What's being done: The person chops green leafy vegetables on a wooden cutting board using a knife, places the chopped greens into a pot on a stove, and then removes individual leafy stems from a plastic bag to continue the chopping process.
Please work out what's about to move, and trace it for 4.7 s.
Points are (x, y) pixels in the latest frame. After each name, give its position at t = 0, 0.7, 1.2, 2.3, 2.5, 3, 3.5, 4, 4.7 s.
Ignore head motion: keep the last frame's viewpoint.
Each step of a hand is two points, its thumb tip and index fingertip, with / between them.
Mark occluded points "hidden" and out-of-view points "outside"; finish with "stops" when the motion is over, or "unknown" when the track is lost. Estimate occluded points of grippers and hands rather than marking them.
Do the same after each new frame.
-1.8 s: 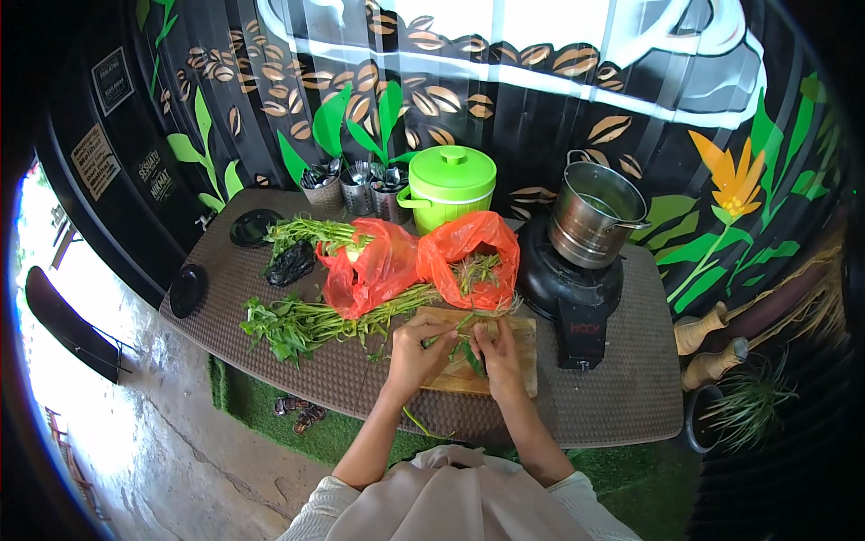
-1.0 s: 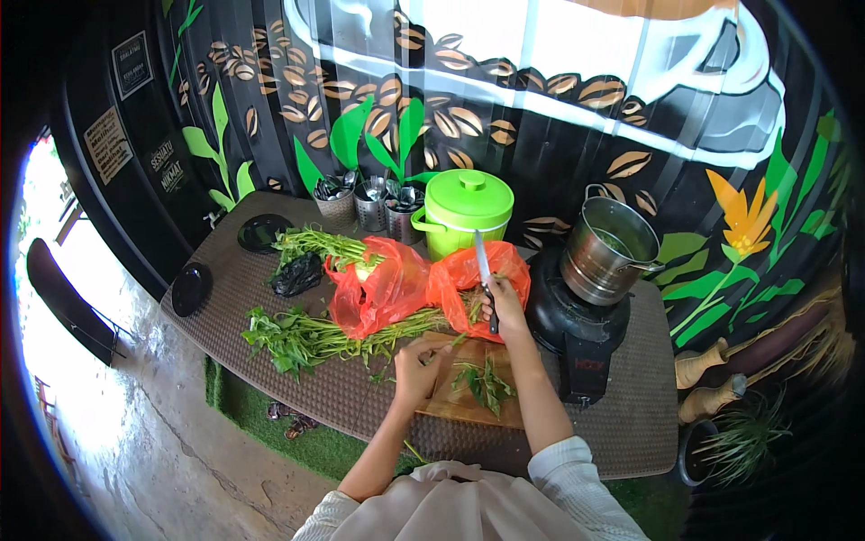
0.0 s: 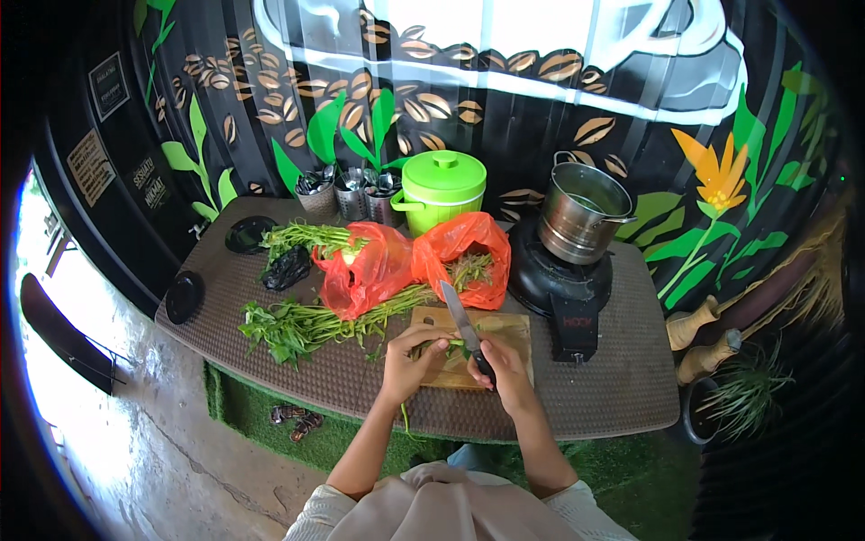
black-handled kitchen knife: (466, 331) (447, 347) (453, 342) (466, 341) (467, 346) (464, 353) (462, 347) (472, 336) (504, 320)
long green vegetable stem: (418, 350) (400, 364) (402, 358) (423, 356) (421, 359) (421, 360) (427, 356) (439, 347) (430, 309)
left hand: (445, 343)/(446, 334) (430, 357)/(432, 348) (434, 352)/(437, 344) (453, 355)/(452, 345) (454, 359)/(454, 348) (454, 362)/(455, 352) (461, 362)/(462, 352) (476, 355)/(475, 345) (459, 310)/(470, 306)
right hand: (485, 341)/(464, 342) (470, 366)/(451, 351) (475, 359)/(454, 350) (483, 360)/(466, 350) (485, 362)/(467, 356) (482, 370)/(466, 362) (481, 368)/(471, 363) (491, 356)/(485, 354) (514, 337)/(503, 337)

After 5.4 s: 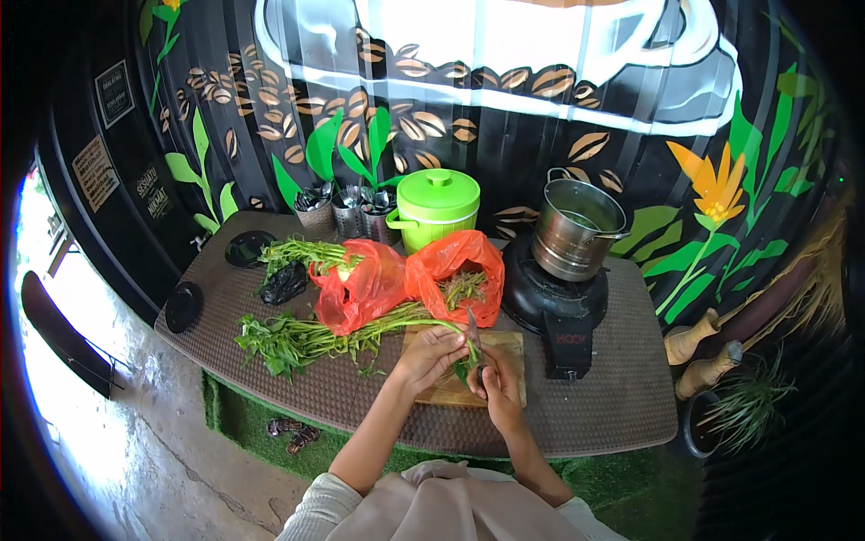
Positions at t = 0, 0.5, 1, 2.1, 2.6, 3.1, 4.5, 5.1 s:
black-handled kitchen knife: (476, 345) (463, 353) (464, 350) (468, 357) (471, 361) (472, 362) (477, 358) (479, 347)
long green vegetable stem: (428, 322) (420, 326) (423, 330) (422, 337) (425, 347) (426, 347) (425, 344) (429, 337)
left hand: (457, 338)/(464, 332) (452, 344)/(455, 335) (451, 349)/(457, 340) (454, 357)/(461, 348) (458, 359)/(461, 350) (462, 359)/(463, 351) (464, 355)/(463, 351) (459, 350)/(465, 348)
right hand: (486, 367)/(476, 344) (473, 369)/(470, 350) (480, 374)/(472, 357) (479, 382)/(471, 368) (483, 383)/(477, 362) (485, 386)/(480, 368) (485, 372)/(480, 354) (488, 369)/(481, 358)

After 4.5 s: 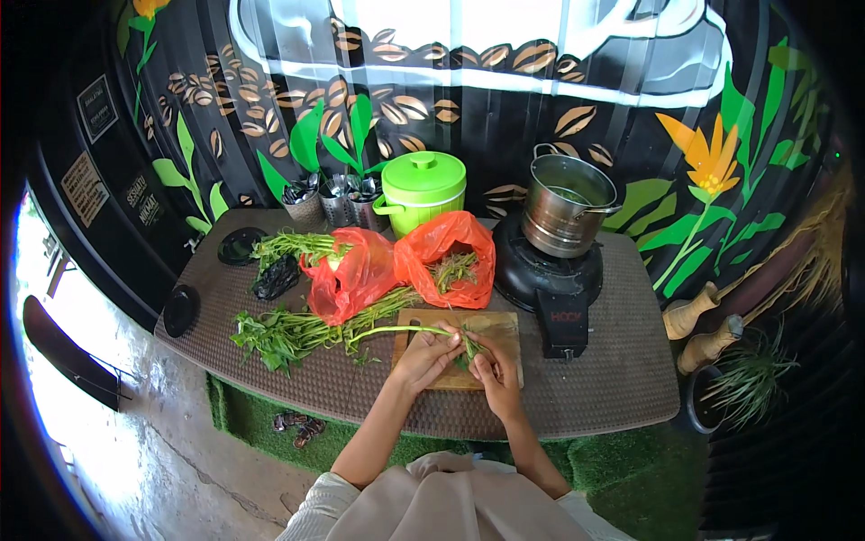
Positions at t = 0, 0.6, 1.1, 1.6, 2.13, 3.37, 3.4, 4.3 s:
right hand: (476, 355)/(471, 337) (480, 352)/(472, 341) (470, 355)/(464, 336) (465, 362)/(461, 344) (468, 365)/(461, 351) (480, 366)/(466, 359) (480, 367)/(466, 359) (473, 374)/(466, 360)

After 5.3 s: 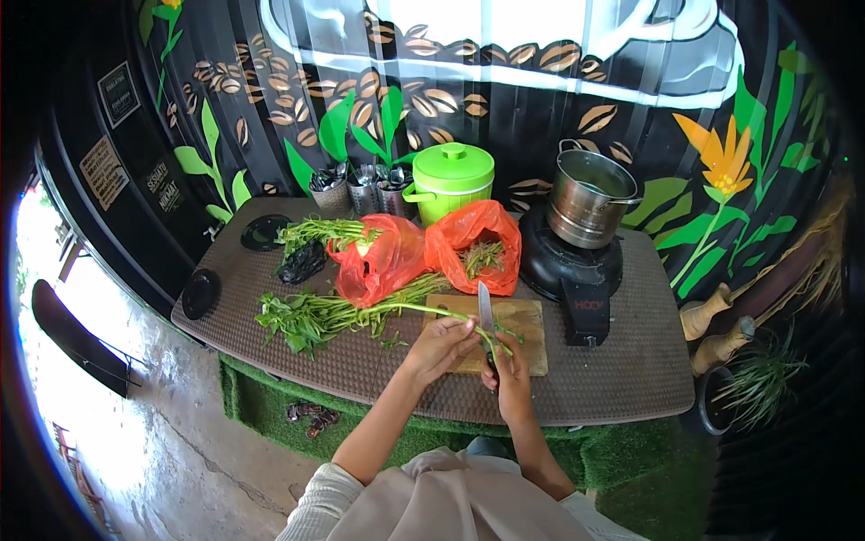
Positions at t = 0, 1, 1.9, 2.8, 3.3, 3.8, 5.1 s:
black-handled kitchen knife: (487, 325) (480, 324) (484, 335) (479, 327) (473, 326) (487, 321) (507, 316)
long green vegetable stem: (449, 312) (448, 321) (456, 329) (449, 320) (448, 324) (456, 315) (486, 306)
left hand: (467, 323)/(476, 322) (464, 323)/(477, 320) (477, 340)/(487, 338) (456, 326)/(467, 325) (460, 333)/(470, 333) (467, 326)/(482, 327) (495, 322)/(505, 319)
right hand: (498, 349)/(490, 335) (495, 351)/(492, 341) (494, 359)/(491, 347) (491, 350)/(484, 338) (485, 349)/(481, 341) (496, 344)/(491, 333) (515, 340)/(511, 329)

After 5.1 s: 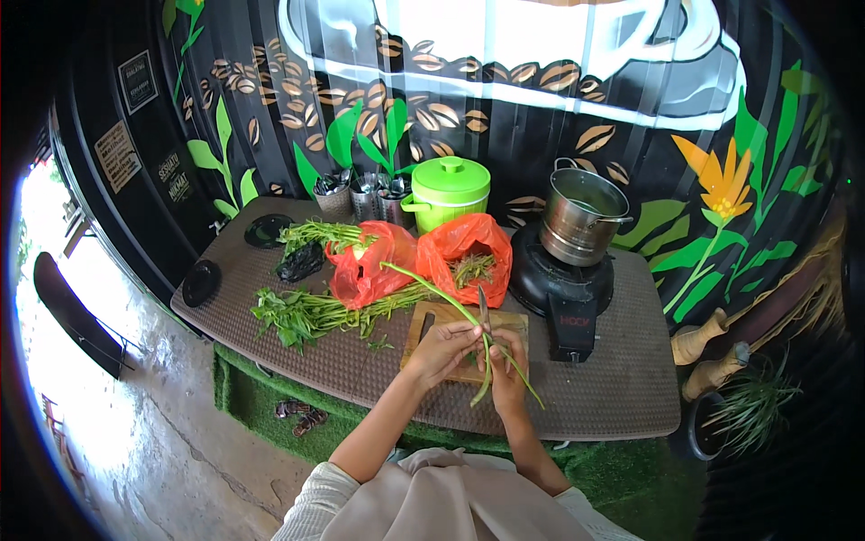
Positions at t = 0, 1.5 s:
long green vegetable stem: (466, 312) (480, 323)

